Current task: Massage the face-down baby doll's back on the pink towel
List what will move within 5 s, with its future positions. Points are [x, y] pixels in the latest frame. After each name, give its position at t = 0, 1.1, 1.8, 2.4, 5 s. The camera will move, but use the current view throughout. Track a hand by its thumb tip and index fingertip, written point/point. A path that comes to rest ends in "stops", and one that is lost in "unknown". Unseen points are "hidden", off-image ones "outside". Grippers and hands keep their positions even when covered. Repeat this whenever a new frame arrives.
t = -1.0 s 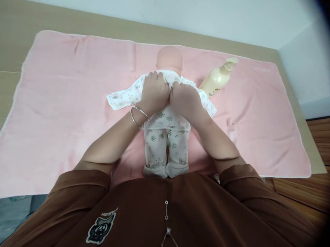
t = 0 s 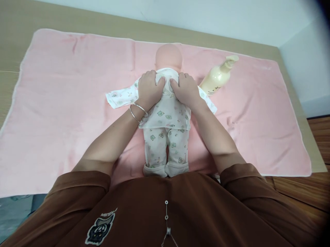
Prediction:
left hand: [164, 75]/[159, 80] [162, 81]/[165, 83] [160, 75]/[159, 79] [159, 77]/[157, 78] unknown
right hand: [171, 78]/[177, 81] [171, 84]/[172, 88] [169, 79]/[175, 83] [170, 79]/[176, 79] [167, 82]/[156, 74]

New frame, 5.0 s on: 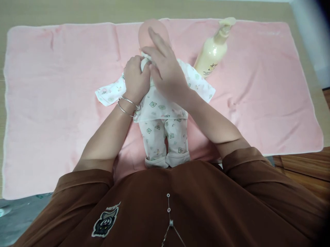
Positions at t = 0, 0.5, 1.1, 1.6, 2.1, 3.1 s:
right hand: [153, 68]/[140, 60] [153, 69]/[146, 60] [157, 69]/[148, 55] [188, 32]/[177, 1] [211, 4]/outside unknown

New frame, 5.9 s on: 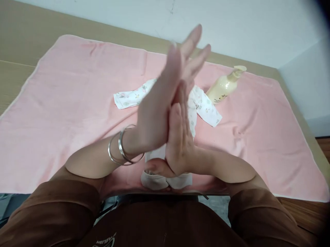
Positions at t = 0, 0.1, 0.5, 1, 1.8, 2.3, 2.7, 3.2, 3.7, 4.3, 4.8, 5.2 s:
left hand: [167, 50]/[195, 29] [141, 40]/[179, 28] [167, 80]/[172, 73] [167, 83]/[172, 79] [174, 91]/[178, 83] [177, 95]/[180, 88] [175, 93]/[178, 86] [171, 86]/[172, 81] [170, 85]/[171, 79] [173, 90]/[173, 81] [172, 96]/[178, 90] [169, 92]/[174, 92]

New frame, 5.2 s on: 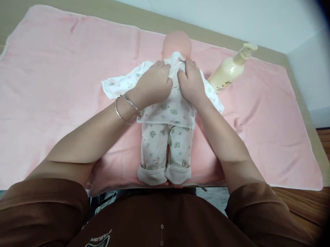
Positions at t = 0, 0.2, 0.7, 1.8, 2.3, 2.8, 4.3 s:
left hand: [165, 78]/[170, 79] [164, 77]/[170, 82] [167, 82]/[173, 84] [167, 74]/[165, 67] [166, 69]/[170, 72] [168, 71]/[167, 74] [166, 70]/[167, 66]
right hand: [180, 71]/[180, 62] [177, 72]/[183, 65] [179, 71]/[182, 68] [175, 72]/[180, 72] [171, 81]/[177, 69] [172, 79]/[176, 62] [170, 79]/[174, 59]

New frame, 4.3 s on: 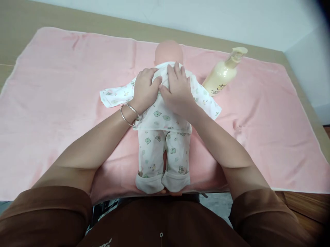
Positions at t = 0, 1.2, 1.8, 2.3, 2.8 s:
baby doll in white printed pajamas: [165, 115] [165, 116] [165, 115] [180, 113] [180, 113]
left hand: [161, 77]/[162, 73] [157, 77]/[160, 73] [157, 75]/[160, 70] [215, 14]/[222, 32] unknown
right hand: [165, 86]/[168, 66] [172, 81]/[162, 70] [164, 88]/[170, 74] [252, 43]/[243, 19] [232, 45]/[216, 53]

